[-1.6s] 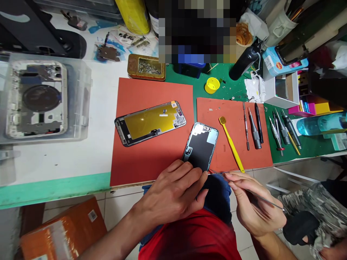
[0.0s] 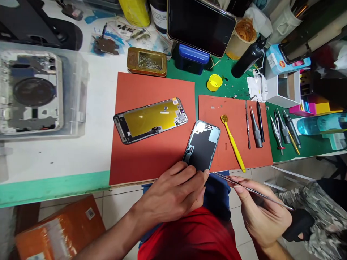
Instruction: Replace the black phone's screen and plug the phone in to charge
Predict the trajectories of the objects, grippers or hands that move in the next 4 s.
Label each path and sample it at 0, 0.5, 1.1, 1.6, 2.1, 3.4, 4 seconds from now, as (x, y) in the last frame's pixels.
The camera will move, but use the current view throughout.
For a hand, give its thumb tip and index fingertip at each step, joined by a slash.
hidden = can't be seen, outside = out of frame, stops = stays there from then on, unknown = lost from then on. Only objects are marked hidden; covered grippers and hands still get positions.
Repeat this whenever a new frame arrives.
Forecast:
metal tweezers: (254, 191) (248, 190) (214, 182) (273, 194) (245, 197) outside (276, 134)
left hand: (203, 183)/(211, 173) (202, 183)/(211, 173) (204, 185)/(210, 179) (197, 176)/(207, 169) (187, 206)/(199, 206) (270, 174)/(267, 167) (163, 192)/(160, 191)
right hand: (234, 188)/(239, 184) (229, 185)/(232, 182) (223, 210)/(211, 206) (248, 188)/(256, 187) (243, 196)/(243, 193) outside (280, 148)/(271, 144)

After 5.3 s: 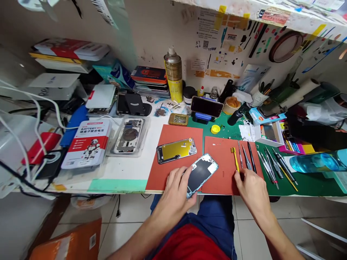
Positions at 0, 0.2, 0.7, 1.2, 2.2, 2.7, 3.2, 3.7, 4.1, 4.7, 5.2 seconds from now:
black phone body with open face: (200, 173) (196, 174) (192, 177) stops
phone screen with gold backing: (176, 150) (176, 150) (176, 150) (177, 151) (178, 155) (189, 162) (193, 159) (191, 160) (194, 161) (197, 163) (198, 165)
yellow brush: (236, 160) (235, 160) (261, 158) (260, 165) stops
left hand: (192, 189)/(194, 167) (185, 188)/(191, 166) (147, 159)/(143, 151) (157, 166)/(155, 154) (174, 163)/(173, 153) (183, 168)/(180, 164) (186, 163)/(183, 160) (184, 164)/(185, 163) (184, 165)/(186, 164) (183, 169)/(185, 167) (184, 170)/(185, 168)
right hand: (238, 172)/(239, 178) (237, 171)/(238, 177) (266, 168)/(264, 174) (195, 140)/(197, 135) (193, 152)/(197, 135) (202, 166)/(202, 159) (204, 162)/(204, 156) (213, 173)/(208, 172) (209, 176)/(203, 172) stops

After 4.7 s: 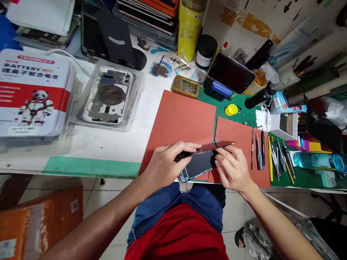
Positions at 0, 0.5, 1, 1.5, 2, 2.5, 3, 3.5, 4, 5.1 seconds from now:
right hand: (218, 162)/(213, 160) (219, 162)/(215, 161) (218, 161)/(214, 159) (213, 162)/(211, 157) (217, 162)/(213, 157) (222, 160)/(218, 158) (223, 158)/(219, 157) (222, 161)/(218, 156) (226, 160)/(218, 157) (213, 145)/(223, 148)

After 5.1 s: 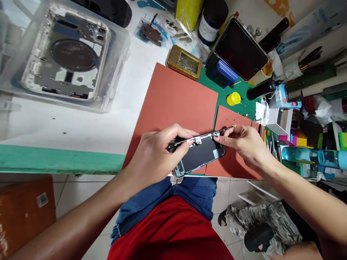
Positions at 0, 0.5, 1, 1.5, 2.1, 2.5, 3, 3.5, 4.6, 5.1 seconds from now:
right hand: (214, 137)/(224, 140) (213, 135)/(224, 140) (206, 147)/(211, 158) (197, 142)/(200, 152) (208, 171)/(203, 171) (203, 166)/(200, 161) (202, 165)/(199, 160) (196, 171)/(198, 158) (194, 171)/(197, 157) (201, 165)/(195, 158)

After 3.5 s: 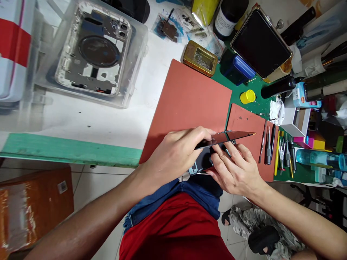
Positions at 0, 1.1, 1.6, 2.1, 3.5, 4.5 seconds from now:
right hand: (208, 169)/(210, 156) (206, 168)/(210, 155) (214, 163)/(208, 156) (218, 165)/(210, 158) (212, 144)/(215, 147) (212, 143)/(215, 147)

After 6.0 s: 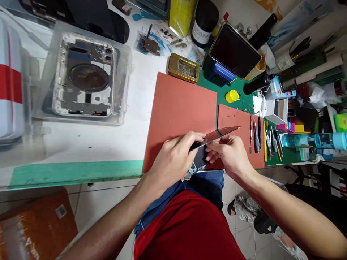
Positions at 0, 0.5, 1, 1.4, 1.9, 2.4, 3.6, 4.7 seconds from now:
black phone body with open face: (200, 159) (200, 159) (200, 159) (200, 159) (200, 159) (200, 159) (200, 159) (217, 153)
phone screen with gold backing: (215, 136) (214, 135) (213, 135) (213, 135) (213, 135) (213, 136) (215, 144) (216, 148)
left hand: (196, 144)/(204, 144) (196, 143)/(203, 143) (196, 145)/(202, 143) (196, 145)/(202, 143) (196, 144)/(203, 143) (196, 145)/(203, 143) (200, 158)/(205, 152) (212, 157)/(212, 135)
right hand: (207, 144)/(210, 145) (205, 144)/(209, 146) (205, 144)/(209, 146) (206, 144)/(210, 145) (206, 145)/(209, 147) (205, 145)/(208, 146) (217, 148)/(210, 166) (235, 161)/(236, 146)

